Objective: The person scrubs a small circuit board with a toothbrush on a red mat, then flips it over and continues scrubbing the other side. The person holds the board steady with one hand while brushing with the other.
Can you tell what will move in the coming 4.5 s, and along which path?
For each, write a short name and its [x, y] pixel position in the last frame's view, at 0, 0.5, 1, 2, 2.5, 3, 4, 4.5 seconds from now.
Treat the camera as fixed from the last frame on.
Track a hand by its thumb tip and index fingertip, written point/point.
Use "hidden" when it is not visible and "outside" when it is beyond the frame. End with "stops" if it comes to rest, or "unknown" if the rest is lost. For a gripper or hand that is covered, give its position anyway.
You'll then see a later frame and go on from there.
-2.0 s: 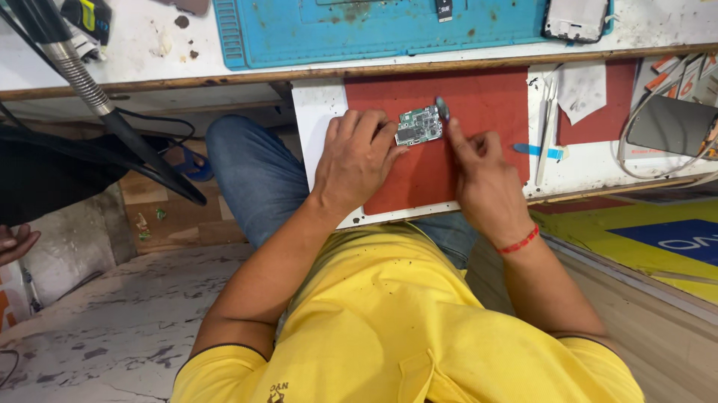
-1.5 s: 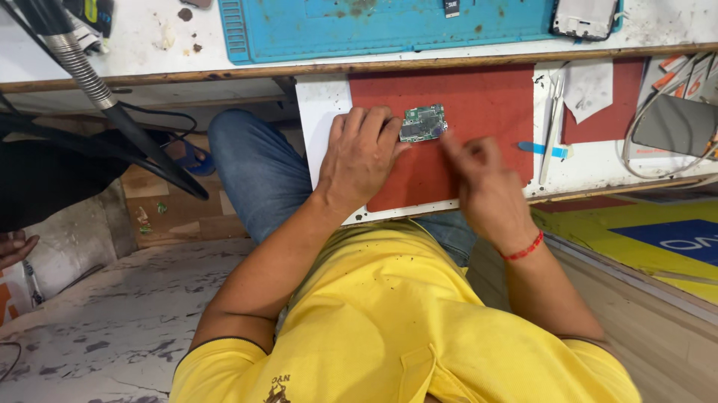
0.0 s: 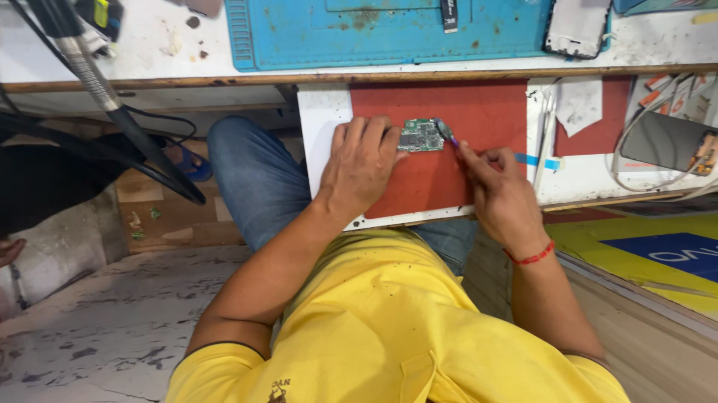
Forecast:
toothbrush with purple handle: [449, 135] [425, 152] [421, 156] [420, 150] [416, 160] [431, 148] [425, 144] [431, 149]
left hand: [404, 157]/[399, 130] [409, 162]/[402, 137] [406, 160]/[405, 155] [406, 164]/[403, 160] [406, 166]/[403, 160] [412, 169]/[405, 132] [408, 166]/[398, 141] [406, 174]/[398, 146]
right hand: [475, 185]/[455, 150] [461, 191]/[440, 151] [448, 195]/[430, 157] [455, 192]/[433, 154] [447, 194]/[426, 158] [462, 186]/[438, 150] [451, 180]/[437, 149] [455, 184]/[439, 151]

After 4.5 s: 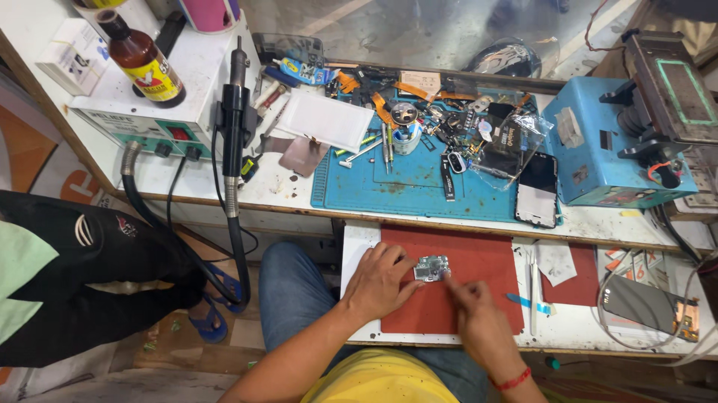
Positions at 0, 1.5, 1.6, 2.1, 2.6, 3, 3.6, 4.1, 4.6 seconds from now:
toothbrush with purple handle: [440, 272] [447, 263] [425, 279] [421, 269] [437, 265] [426, 271] [421, 265] [434, 251] [444, 248]
left hand: [419, 287]/[414, 264] [418, 291]/[412, 268] [419, 287]/[413, 262] [416, 281]/[411, 248] [419, 283]/[411, 255] [416, 277]/[410, 258] [414, 279]/[408, 257] [415, 278]/[408, 258] [416, 272]/[408, 257]
right hand: [460, 303]/[446, 274] [464, 313]/[445, 278] [460, 314]/[438, 280] [451, 299]/[431, 269] [458, 295]/[440, 265] [460, 304]/[441, 273] [447, 301]/[427, 268] [451, 292]/[438, 261] [463, 294]/[445, 260]

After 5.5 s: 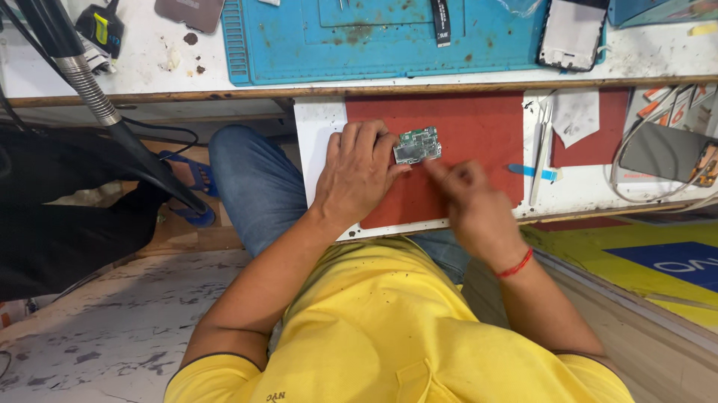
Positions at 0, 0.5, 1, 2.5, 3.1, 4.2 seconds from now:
toothbrush with purple handle: [420, 156] [442, 144] [412, 162] [420, 154] [447, 124] [426, 143]
small green circuit board: [417, 146] [414, 147] [413, 149] [422, 143] [429, 138] [435, 131]
left hand: [405, 173]/[392, 141] [402, 173]/[392, 141] [402, 172]/[393, 140] [404, 172]/[397, 144] [411, 166]/[404, 137] [414, 162]/[407, 134]
right hand: [454, 191]/[430, 155] [468, 193]/[446, 156] [447, 192]/[425, 157] [449, 188]/[429, 152] [476, 171]/[456, 130] [464, 181]/[439, 145]

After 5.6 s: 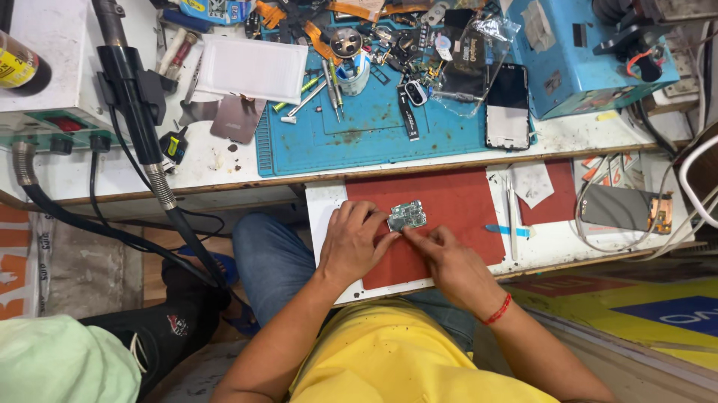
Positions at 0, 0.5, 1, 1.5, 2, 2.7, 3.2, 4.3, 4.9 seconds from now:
toothbrush with purple handle: [402, 226] [403, 222] [405, 217] [405, 214] [413, 202] [415, 200] [412, 199] [401, 222] [402, 220]
left hand: [395, 239]/[386, 216] [395, 236]/[385, 214] [395, 237]/[384, 214] [395, 235]/[382, 202] [397, 236]/[387, 210] stops
right hand: [434, 251]/[411, 223] [437, 249]/[413, 219] [436, 241]/[411, 214] [430, 241]/[408, 213] [438, 241]/[416, 212] [439, 237]/[418, 210] [438, 245]/[414, 215] stops

